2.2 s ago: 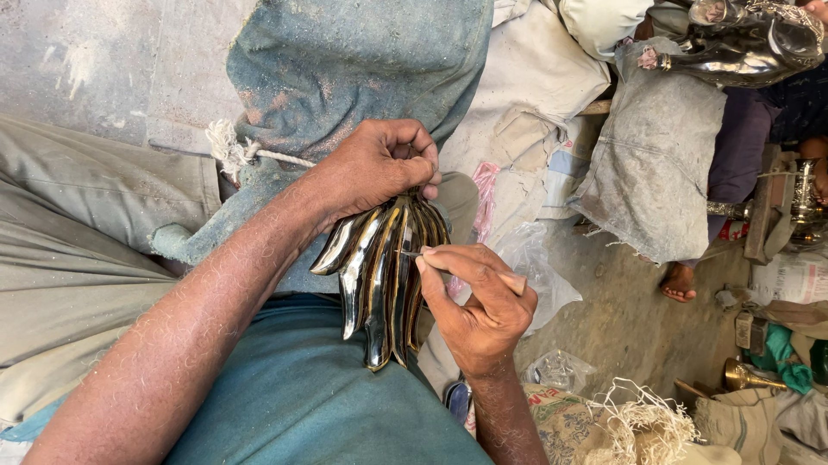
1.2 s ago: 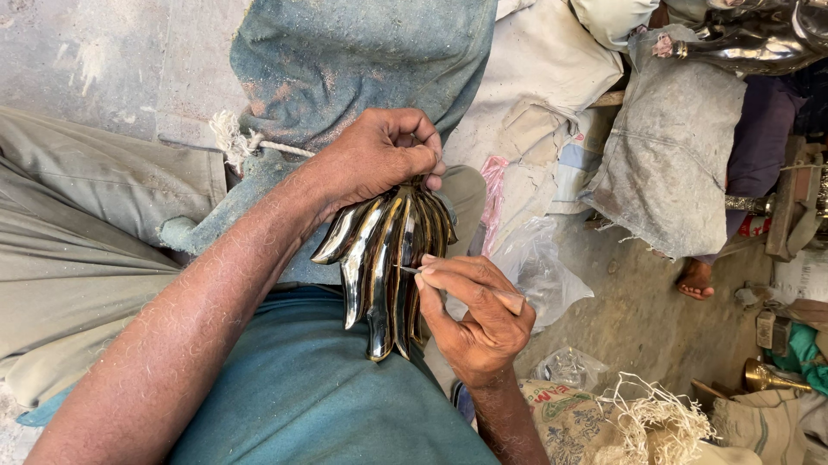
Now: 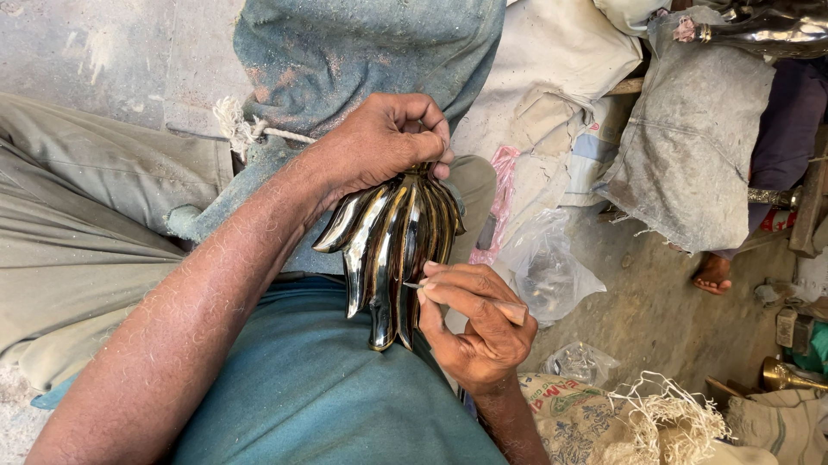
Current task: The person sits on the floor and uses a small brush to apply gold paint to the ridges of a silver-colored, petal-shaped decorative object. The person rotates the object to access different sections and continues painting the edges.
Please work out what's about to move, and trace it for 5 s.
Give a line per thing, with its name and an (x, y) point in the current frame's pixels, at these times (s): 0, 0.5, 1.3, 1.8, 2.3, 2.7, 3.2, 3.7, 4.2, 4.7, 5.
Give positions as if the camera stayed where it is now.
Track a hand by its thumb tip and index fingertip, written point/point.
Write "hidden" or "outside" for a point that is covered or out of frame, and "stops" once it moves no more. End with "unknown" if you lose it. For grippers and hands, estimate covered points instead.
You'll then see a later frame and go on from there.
small thin paintbrush: (462, 297) (477, 300) (464, 296) (462, 315) (460, 329) (506, 310) (484, 286) (493, 224) (485, 207) (486, 209) (477, 225)
right hand: (423, 294)/(433, 289) (436, 292)/(450, 283) (427, 291)/(435, 283) (422, 313)/(429, 304) (419, 327)/(428, 319) (476, 306)/(485, 303) (463, 275)/(471, 268) (452, 214)/(469, 202) (443, 200)/(456, 184) (442, 204)/(456, 187) (437, 219)/(451, 208)

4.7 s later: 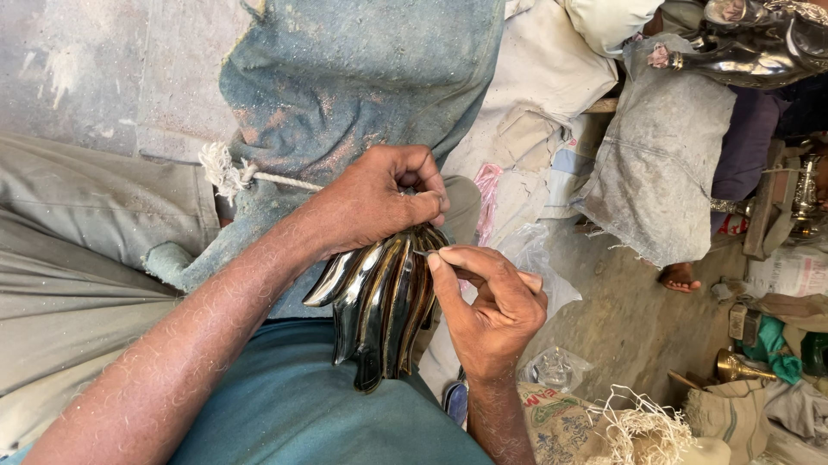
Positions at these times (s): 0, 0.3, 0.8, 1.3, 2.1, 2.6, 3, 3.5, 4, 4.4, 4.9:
silver petal-shaped ornament: (378, 297) (379, 298) (378, 298) (377, 298) (378, 291) (374, 282) (370, 279) (368, 278) stops
small thin paintbrush: (476, 267) (468, 284) (468, 288) (463, 298) (457, 327) (462, 320) (461, 317) (461, 332) (459, 344) (459, 345) (460, 353)
left hand: (437, 205)/(435, 206) (440, 203)/(434, 204) (439, 203)/(434, 203) (441, 201)/(433, 202) (439, 198)/(432, 199) (427, 182)/(426, 181) stops
right hand: (433, 260)/(447, 247) (429, 275)/(443, 268) (426, 279)/(440, 267) (422, 293)/(434, 283) (412, 319)/(425, 316) (423, 313)/(436, 306) (420, 313)/(435, 305) (418, 329)/(434, 325) (419, 341)/(434, 333) (415, 341)/(432, 337) (416, 350)/(431, 348)

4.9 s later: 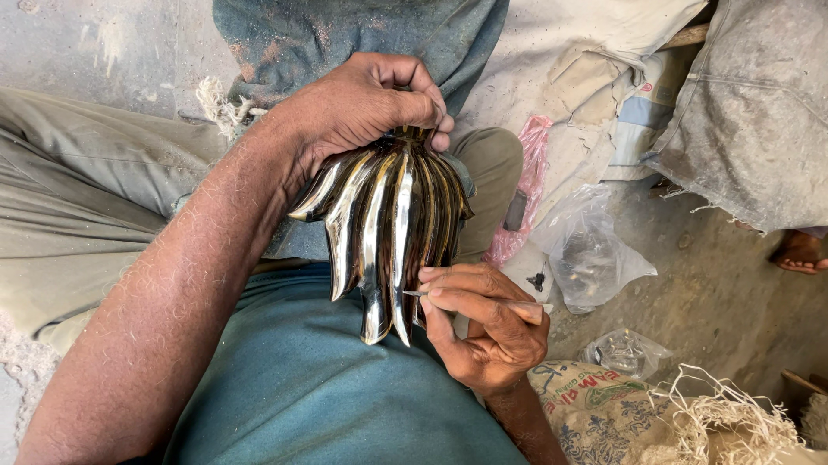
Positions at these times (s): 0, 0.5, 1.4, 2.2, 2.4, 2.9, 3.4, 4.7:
silver petal-shaped ornament: (384, 226) (384, 224) (381, 222) (385, 225) (395, 200) (394, 175) (398, 207) (387, 195)
small thin paintbrush: (472, 302) (470, 297) (464, 311) (505, 265) (519, 259) (543, 237) (480, 235) (498, 175)
left hand: (438, 114)/(438, 114) (441, 112)/(439, 113) (437, 110)/(439, 110) (430, 133)/(429, 123) (412, 94)/(410, 92) (311, 192)/(291, 167) (351, 110)/(319, 86) (418, 47)/(415, 89)
right hand: (425, 298)/(436, 292) (426, 292)/(439, 282) (417, 311)/(430, 305) (472, 265)/(491, 258) (492, 263)/(510, 253) (517, 238)/(540, 226) (449, 243)/(467, 229) (458, 182)/(485, 150)

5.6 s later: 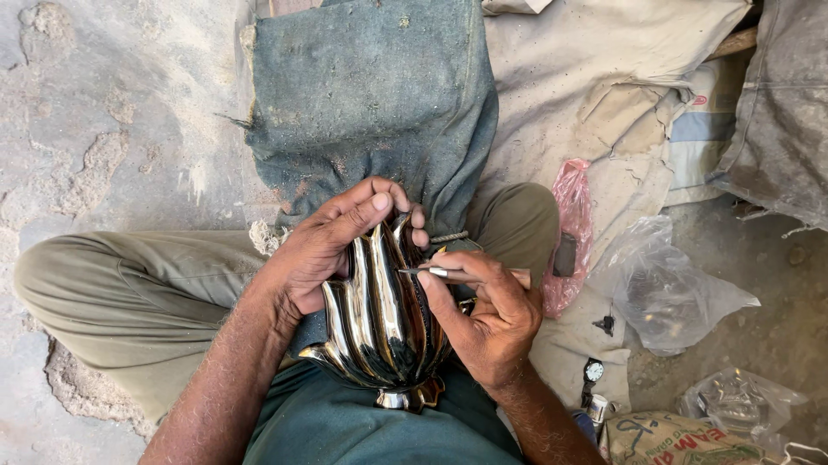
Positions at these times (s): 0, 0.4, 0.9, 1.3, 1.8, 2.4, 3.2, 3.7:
silver petal-shaped ornament: (383, 314) (379, 318) (376, 319) (373, 320) (370, 322) stops
small thin paintbrush: (463, 275) (457, 266) (454, 267) (448, 267) (447, 268) (444, 272) (442, 278) (441, 292)
right hand: (426, 279)/(439, 260) (418, 270)/(430, 255) (417, 265)/(427, 251) (413, 268)/(422, 251) (412, 266)/(421, 250) (410, 270)/(416, 255) (407, 287)/(413, 271) (406, 304)/(409, 296)

